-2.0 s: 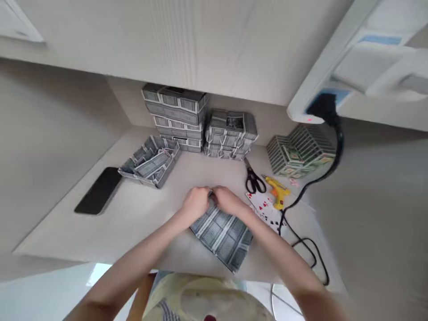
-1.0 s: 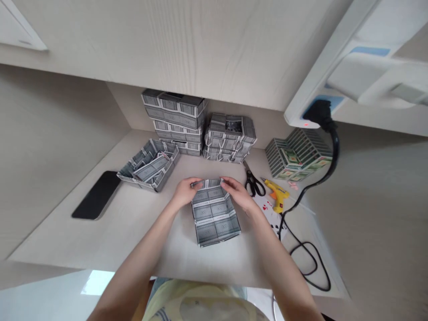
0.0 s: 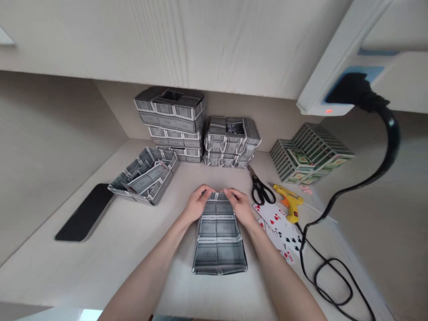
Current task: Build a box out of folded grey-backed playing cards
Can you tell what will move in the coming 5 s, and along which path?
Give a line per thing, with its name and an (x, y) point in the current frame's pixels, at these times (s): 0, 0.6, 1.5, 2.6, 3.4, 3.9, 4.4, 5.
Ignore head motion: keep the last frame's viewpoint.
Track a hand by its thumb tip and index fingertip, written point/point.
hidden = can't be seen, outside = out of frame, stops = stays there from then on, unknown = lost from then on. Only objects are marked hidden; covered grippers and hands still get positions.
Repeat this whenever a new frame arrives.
grey playing-card box: (219, 235) (221, 231) (218, 230) (212, 234) (217, 208) (216, 211) (215, 213) (213, 209)
left hand: (212, 191)/(215, 195) (204, 186)/(210, 186) (205, 187)/(210, 183) (190, 180)/(195, 185) (195, 198)/(203, 183) (183, 178)/(195, 182) (199, 185)/(204, 190) (182, 177)/(191, 174)
right hand: (226, 191)/(219, 193) (235, 188)/(227, 184) (233, 190)/(226, 188) (236, 212)/(225, 195) (241, 200)/(235, 182) (245, 188)/(235, 187) (240, 191)/(229, 190) (256, 188)/(243, 191)

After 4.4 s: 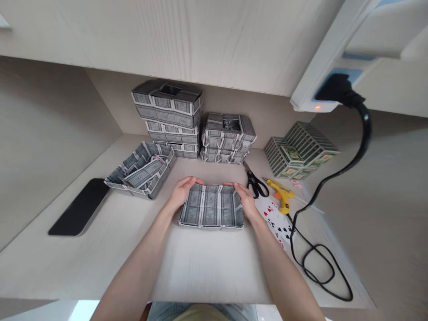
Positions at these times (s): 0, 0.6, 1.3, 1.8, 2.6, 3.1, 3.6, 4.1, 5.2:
grey playing-card box: (212, 206) (210, 203) (213, 214) (210, 216) (209, 195) (207, 200) (209, 204) (212, 198) (206, 192)
left hand: (197, 179)/(201, 184) (180, 172)/(189, 169) (196, 184)/(205, 180) (193, 182)/(200, 173) (179, 172)/(187, 171) (189, 184)/(195, 179) (193, 186)/(200, 181) (193, 182)/(198, 174) (184, 184)/(188, 170)
right hand: (236, 184)/(226, 184) (251, 182)/(239, 185) (224, 193)/(221, 178) (226, 195)/(225, 180) (246, 182)/(242, 184) (231, 189)/(229, 176) (228, 190)/(224, 183) (237, 187)/(233, 178) (259, 211)/(264, 196)

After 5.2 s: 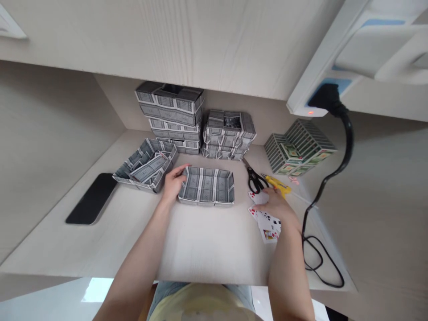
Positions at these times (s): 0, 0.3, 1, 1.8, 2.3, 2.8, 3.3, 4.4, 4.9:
grey playing-card box: (207, 186) (209, 188) (211, 185) (208, 171) (208, 171) (208, 171) (208, 171) (215, 182) (215, 181)
grey playing-card tray: (146, 165) (146, 165) (146, 165) (146, 165) (146, 165) (146, 165) (146, 164) (162, 197) (159, 197)
grey-backed playing cards: (258, 199) (255, 199) (254, 179) (231, 182) (220, 185) (228, 189) (245, 181) stops
long strip of joined grey cards: (149, 168) (149, 168) (149, 168) (149, 168) (149, 168) (149, 168) (150, 166) (167, 192) (148, 185)
left hand: (186, 179)/(190, 166) (189, 178)/(192, 167) (188, 173)/(191, 166) (219, 202)/(223, 198) (225, 199)/(224, 199) (215, 191)/(211, 202) (166, 172)/(160, 164) (164, 204)/(160, 192) unknown
right hand: (256, 205)/(262, 191) (253, 208)/(260, 196) (262, 187)/(252, 180) (237, 185)/(233, 181) (226, 189)/(223, 185) (232, 188)/(230, 187) (257, 183)/(259, 181) (220, 196)/(223, 195) (220, 195)/(223, 194)

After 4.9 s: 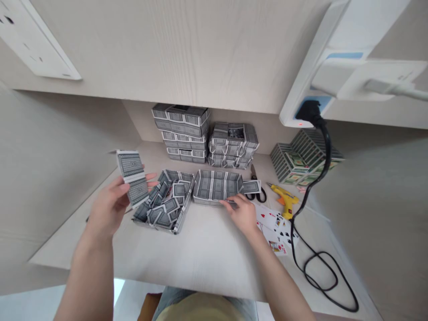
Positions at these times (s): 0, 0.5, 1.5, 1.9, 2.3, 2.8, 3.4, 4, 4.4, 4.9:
long strip of joined grey cards: (158, 191) (135, 181) (141, 195) stops
bunch of folded grey card pieces: (168, 208) (168, 208) (168, 208) (170, 203) (161, 192) (166, 201) (174, 193) (173, 189) stops

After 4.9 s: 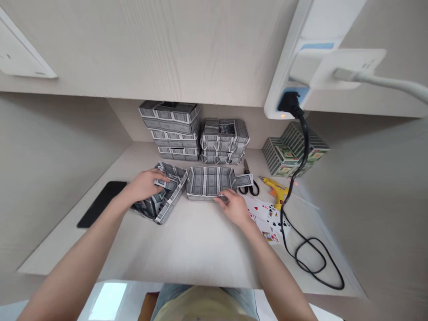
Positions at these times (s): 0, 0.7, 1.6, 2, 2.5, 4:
grey playing-card box: (211, 184) (212, 186) (211, 185) (210, 183) (211, 183) (210, 197)
grey playing-card tray: (159, 193) (159, 193) (159, 193) (159, 193) (162, 192) (152, 179)
bunch of folded grey card pieces: (166, 185) (209, 176) (208, 202) stops
left hand: (161, 187)/(170, 182) (202, 174)/(213, 174) (211, 176)/(221, 172) (177, 169)/(178, 166) (170, 192)/(181, 182) (179, 181)/(186, 172)
right hand: (217, 199)/(219, 196) (218, 198)/(219, 196) (218, 198)/(218, 196) (218, 198)/(219, 196) (218, 198)/(219, 195) (216, 219)/(217, 218)

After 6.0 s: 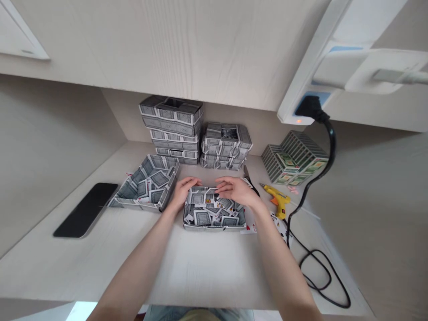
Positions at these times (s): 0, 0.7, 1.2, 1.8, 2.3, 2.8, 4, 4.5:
short folded grey card strip: (219, 192) (218, 181) (218, 180) (217, 181) (216, 186) stops
left hand: (197, 181)/(201, 182) (199, 182)/(202, 183) (200, 182)/(202, 183) (200, 182)/(203, 183) (204, 189)/(206, 187) (206, 190)/(208, 189) stops
right hand: (217, 197)/(215, 183) (221, 183)/(224, 183) (222, 182)/(225, 183) (219, 184)/(223, 184) (217, 187)/(221, 186) (217, 188)/(222, 189) (220, 183)/(216, 184) (221, 184)/(216, 185)

